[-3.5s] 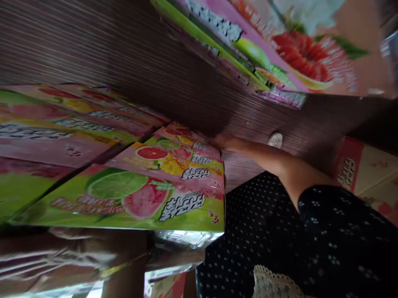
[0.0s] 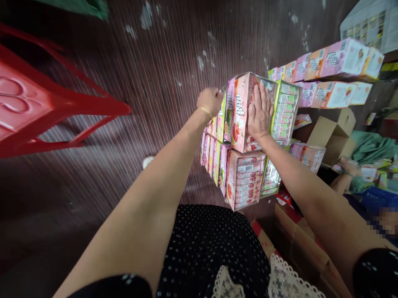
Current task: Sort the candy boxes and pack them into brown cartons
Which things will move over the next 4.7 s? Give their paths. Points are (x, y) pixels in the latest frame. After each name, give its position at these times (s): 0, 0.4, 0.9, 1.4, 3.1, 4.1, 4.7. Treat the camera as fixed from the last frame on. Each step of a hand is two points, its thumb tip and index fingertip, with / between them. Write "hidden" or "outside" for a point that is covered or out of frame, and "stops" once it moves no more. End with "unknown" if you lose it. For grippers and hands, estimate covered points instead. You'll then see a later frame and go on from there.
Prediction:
small pale green utility knife: hidden (229, 91) (216, 94) (207, 98) (199, 130) (227, 163) hidden
right hand: (252, 106)/(253, 87) (252, 105)/(252, 88) (251, 105)/(252, 87) (252, 106)/(253, 88) (249, 110)/(252, 87) (246, 169)/(245, 153) (246, 168)/(245, 151)

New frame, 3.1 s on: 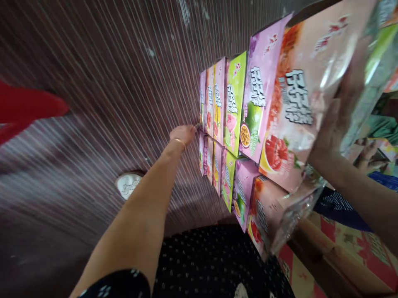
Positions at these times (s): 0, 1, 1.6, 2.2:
small pale green utility knife: (197, 127) (252, 188) hidden hidden
left hand: (194, 123)/(191, 128) (257, 194)/(246, 189) (239, 200)/(234, 198) (224, 193)/(221, 191)
right hand: (332, 107)/(355, 42) (285, 199)/(282, 173) (286, 199)/(286, 172) (289, 203)/(287, 175)

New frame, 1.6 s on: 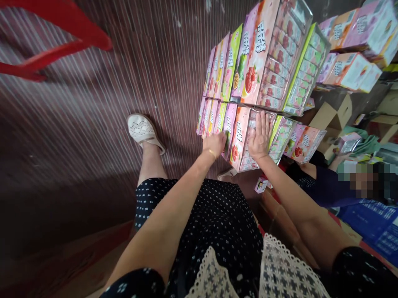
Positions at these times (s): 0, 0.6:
left hand: (222, 141)/(219, 146) (212, 142)/(210, 145)

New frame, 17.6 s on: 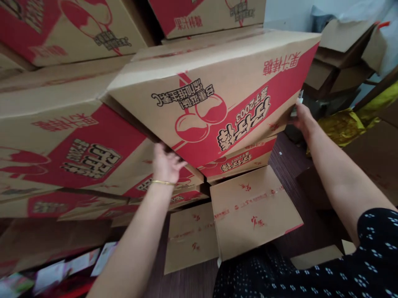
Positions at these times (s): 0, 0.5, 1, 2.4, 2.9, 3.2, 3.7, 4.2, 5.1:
small pale green utility knife: (300, 99) (295, 111) (306, 115) hidden outside (383, 263) (337, 223) (335, 225) (319, 206)
sealed brown carton with red print: (218, 98) (238, 94) (242, 99) hidden (228, 247) (233, 258) (243, 239) stops
left hand: (156, 141)/(164, 139) (195, 160)/(197, 153) (210, 163)/(214, 159) unknown
right hand: (292, 96)/(286, 102) (287, 112)/(282, 111) (297, 115)/(296, 112) unknown

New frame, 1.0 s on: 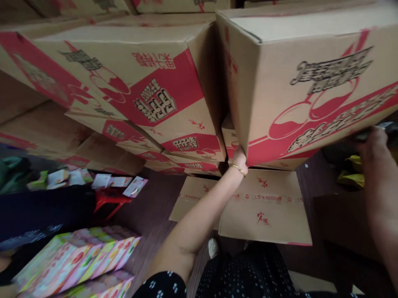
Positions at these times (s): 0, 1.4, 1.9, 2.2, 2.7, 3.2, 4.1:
small pale green utility knife: (379, 129) hidden outside outside (372, 266) (370, 267) (355, 237)
sealed brown carton with red print: (305, 87) hidden (233, 226) (239, 238) (253, 227) stops

